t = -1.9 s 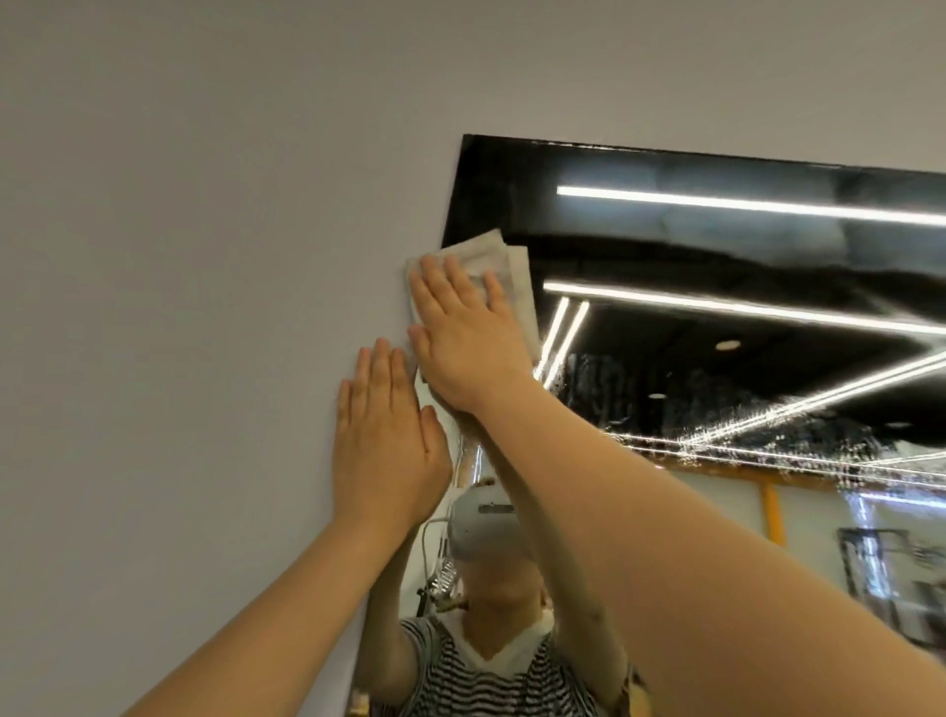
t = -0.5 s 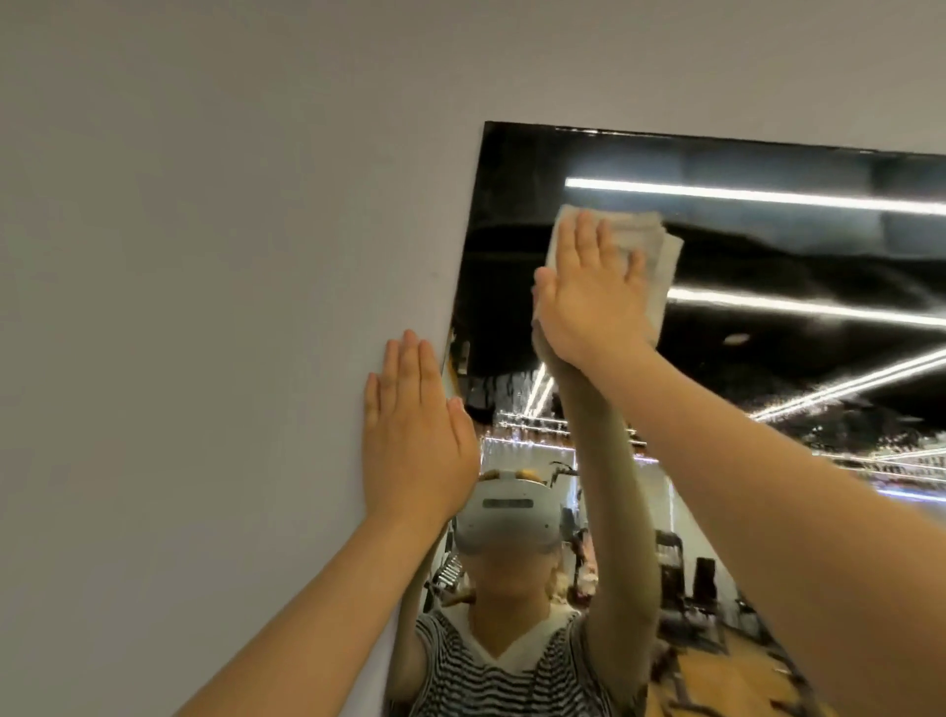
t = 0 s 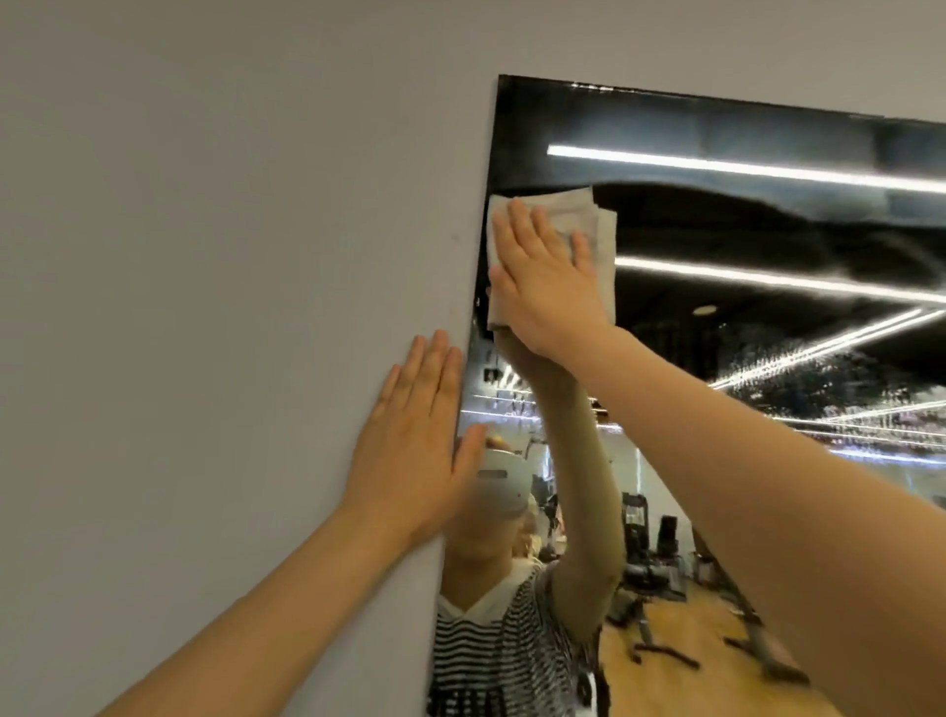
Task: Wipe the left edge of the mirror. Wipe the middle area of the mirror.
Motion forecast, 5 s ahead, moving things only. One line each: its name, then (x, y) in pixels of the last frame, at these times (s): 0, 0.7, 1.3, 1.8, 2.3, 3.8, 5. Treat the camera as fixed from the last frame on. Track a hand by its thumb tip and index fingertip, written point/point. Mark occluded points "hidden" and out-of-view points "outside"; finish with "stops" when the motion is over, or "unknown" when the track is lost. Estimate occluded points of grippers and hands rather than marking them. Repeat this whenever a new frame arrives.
folded white cleaning cloth: (550, 260) (523, 336) (602, 339) (608, 339) (621, 346) (673, 354) (845, 379)
left hand: (484, 417)/(454, 335) (476, 427)/(428, 350) (478, 433)/(443, 353) (610, 449)/(607, 379) (644, 408)/(615, 365) (712, 350)/(653, 292) (893, 388)/(835, 316)
right hand: (495, 258)/(503, 201) (467, 353)/(477, 275) (548, 359)/(557, 288) (626, 323)/(592, 295) (915, 411)/(928, 347) outside outside

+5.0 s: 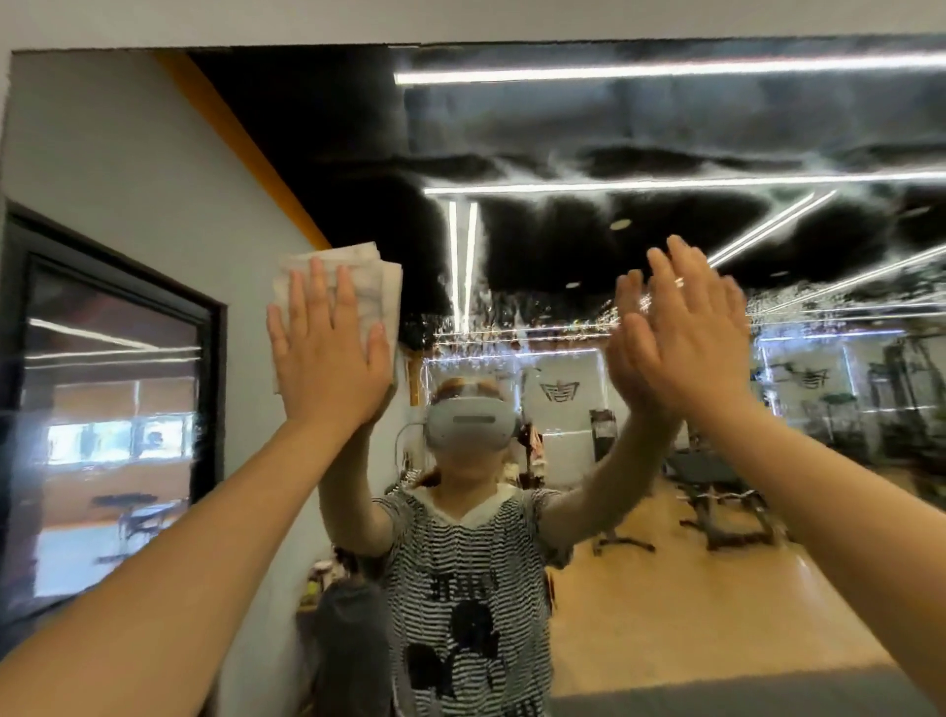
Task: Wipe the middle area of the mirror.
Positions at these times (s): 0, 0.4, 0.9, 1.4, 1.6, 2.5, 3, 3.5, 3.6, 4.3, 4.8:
folded white cleaning cloth: (337, 319) (336, 321) (403, 323) (382, 320) (384, 321) (481, 320) (545, 322) stops
left hand: (373, 322)/(335, 261) (370, 320)/(337, 262) (445, 317)/(405, 258) (416, 325)/(383, 262) (417, 321)/(369, 270) (528, 316)/(473, 267) (592, 330)/(548, 269) (586, 329)/(551, 267) (586, 330)/(548, 269) (585, 330)/(545, 270) (589, 326)/(538, 273)
right hand: (637, 307)/(663, 250) (681, 320)/(715, 267) (680, 318)/(713, 266) (686, 319)/(715, 268) (685, 319)/(714, 268) (686, 317)/(717, 266) (688, 320)/(714, 268) (685, 319)/(715, 266) (686, 320)/(716, 267) (684, 324)/(711, 266) (880, 320)/(872, 268)

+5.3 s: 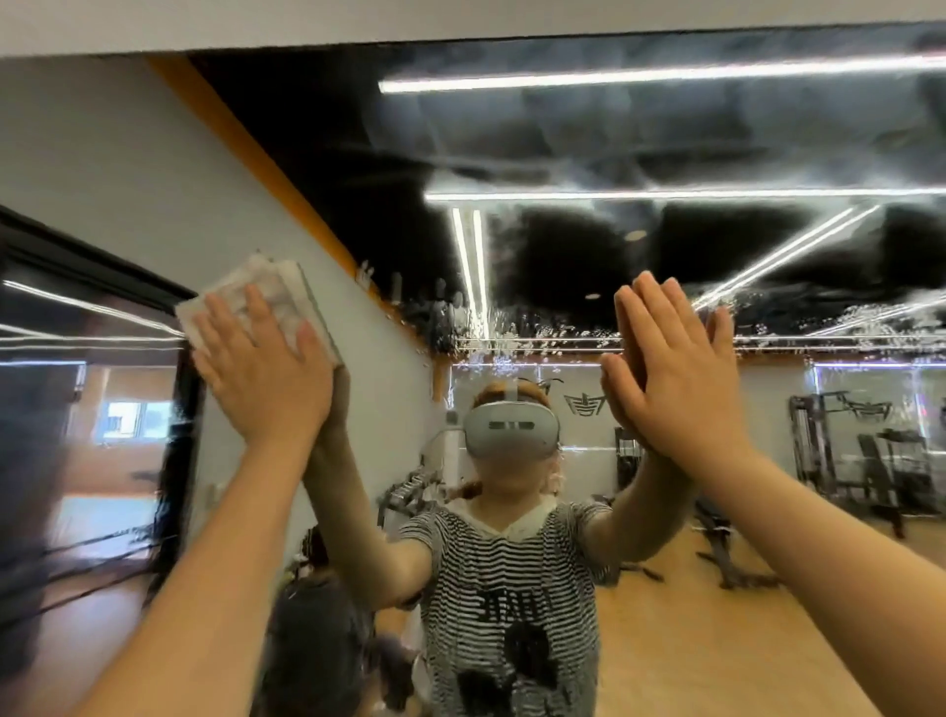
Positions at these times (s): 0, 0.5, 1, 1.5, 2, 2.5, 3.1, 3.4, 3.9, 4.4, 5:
folded white cleaning cloth: (262, 328) (310, 327) (429, 324) (382, 328) (476, 329) (533, 341) (538, 345) (542, 348) (543, 347) (542, 347) (634, 345)
left hand: (297, 323)/(244, 282) (332, 337)/(303, 278) (471, 330)/(435, 268) (420, 330)/(364, 286) (502, 344)/(477, 271) (578, 352)/(532, 292) (582, 361)/(540, 300) (584, 365)/(540, 302) (581, 365)/(536, 308) (579, 362)/(536, 305) (678, 361)/(632, 296)
right hand: (606, 351)/(624, 287) (608, 348)/(624, 285) (611, 346)/(628, 284) (611, 347)/(624, 283) (612, 345)/(626, 282) (615, 349)/(627, 283) (615, 348)/(625, 293) (747, 382)/(738, 328) outside outside outside

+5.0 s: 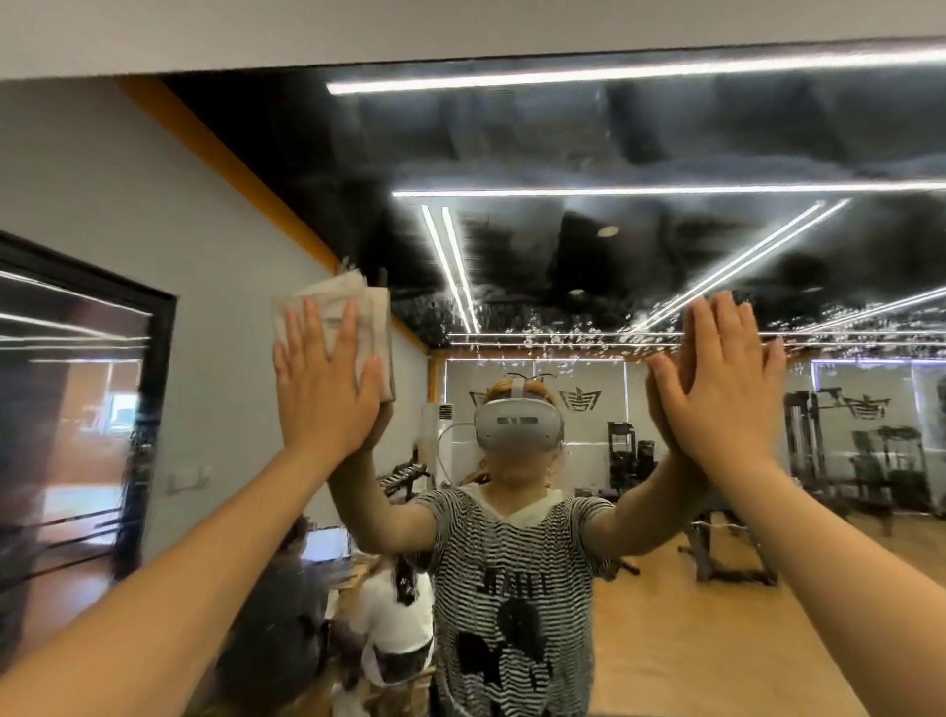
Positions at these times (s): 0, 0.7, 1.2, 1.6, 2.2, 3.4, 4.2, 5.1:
folded white cleaning cloth: (334, 340) (384, 330) (331, 342) (460, 340) (353, 335) (497, 336) (515, 344) (666, 335)
left hand: (371, 355)/(343, 297) (422, 337)/(384, 286) (366, 347)/(325, 302) (493, 364)/(472, 297) (398, 337)/(351, 295) (537, 350)/(502, 292) (554, 357)/(517, 304) (723, 348)/(672, 276)
right hand: (657, 353)/(703, 297) (660, 350)/(704, 298) (662, 352)/(707, 298) (662, 352)/(706, 297) (660, 352)/(705, 299) (662, 353)/(704, 299) (763, 355)/(784, 295) (827, 348)/(863, 287)

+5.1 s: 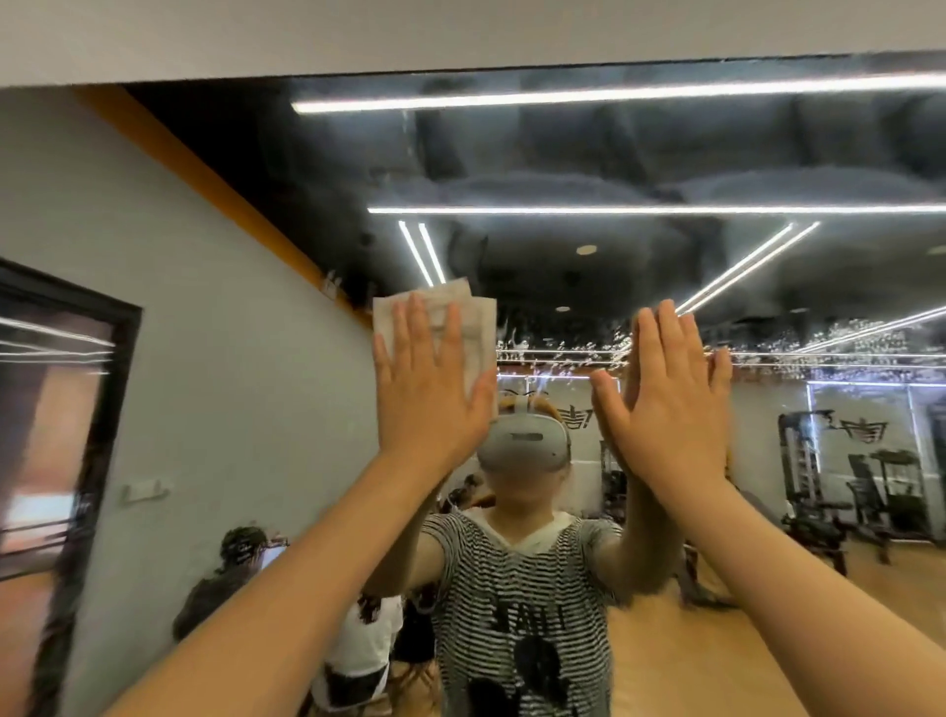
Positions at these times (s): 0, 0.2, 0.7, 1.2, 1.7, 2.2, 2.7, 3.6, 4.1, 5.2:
folded white cleaning cloth: (435, 352) (384, 366) (334, 345) (364, 358) (397, 362) (378, 359) (485, 407) (578, 358) (488, 345) (764, 366)
left hand: (488, 366)/(447, 292) (417, 379)/(384, 308) (387, 343)/(340, 293) (391, 372)/(364, 306) (447, 363)/(405, 309) (409, 367)/(375, 313) (532, 420)/(497, 355) (622, 360)/(584, 302) (510, 344)/(477, 292) (830, 377)/(765, 310)
right hand: (598, 368)/(646, 306) (597, 368)/(646, 305) (599, 367)/(647, 310) (605, 370)/(649, 307) (608, 369)/(651, 313) (609, 372)/(651, 311) (616, 365)/(654, 299) (858, 385)/(866, 327) (863, 386)/(874, 327) (870, 386)/(875, 331)

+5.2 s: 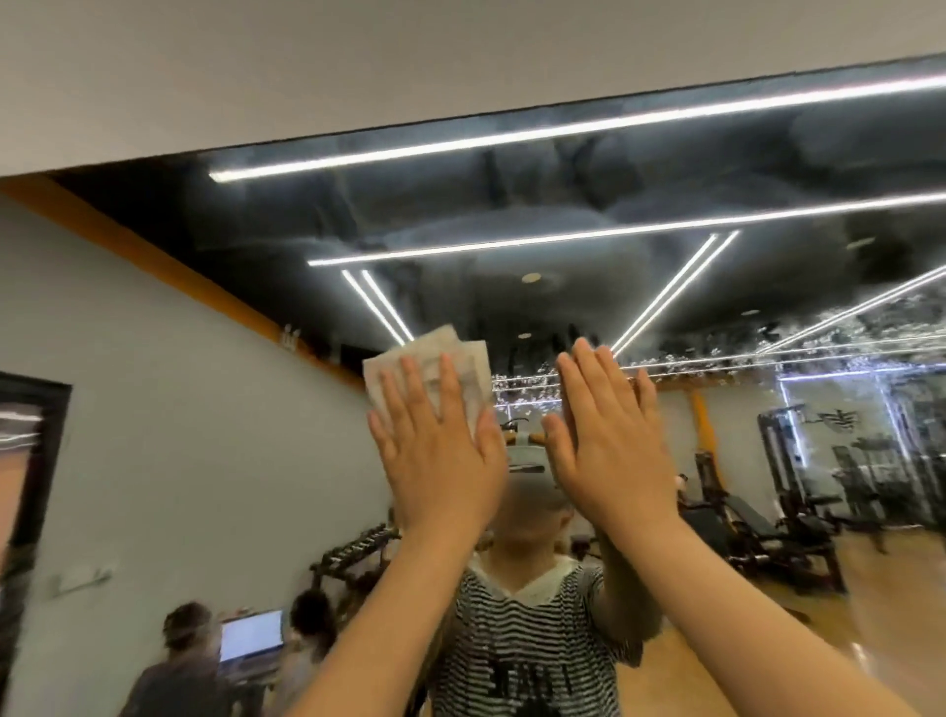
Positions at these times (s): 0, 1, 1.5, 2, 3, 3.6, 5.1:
folded white cleaning cloth: (429, 402) (459, 405) (579, 385) (435, 390) (638, 388) (636, 388) (773, 366)
left hand: (483, 406)/(435, 347) (502, 400)/(454, 352) (636, 376)/(581, 317) (477, 383)/(415, 339) (711, 398)/(657, 330) (704, 402)/(658, 330) (817, 369)/(747, 305)
right hand: (547, 407)/(566, 353) (795, 378)/(806, 320) (801, 379)/(812, 319) (806, 377)/(811, 319) (809, 378)/(816, 318) (803, 378)/(812, 323) outside

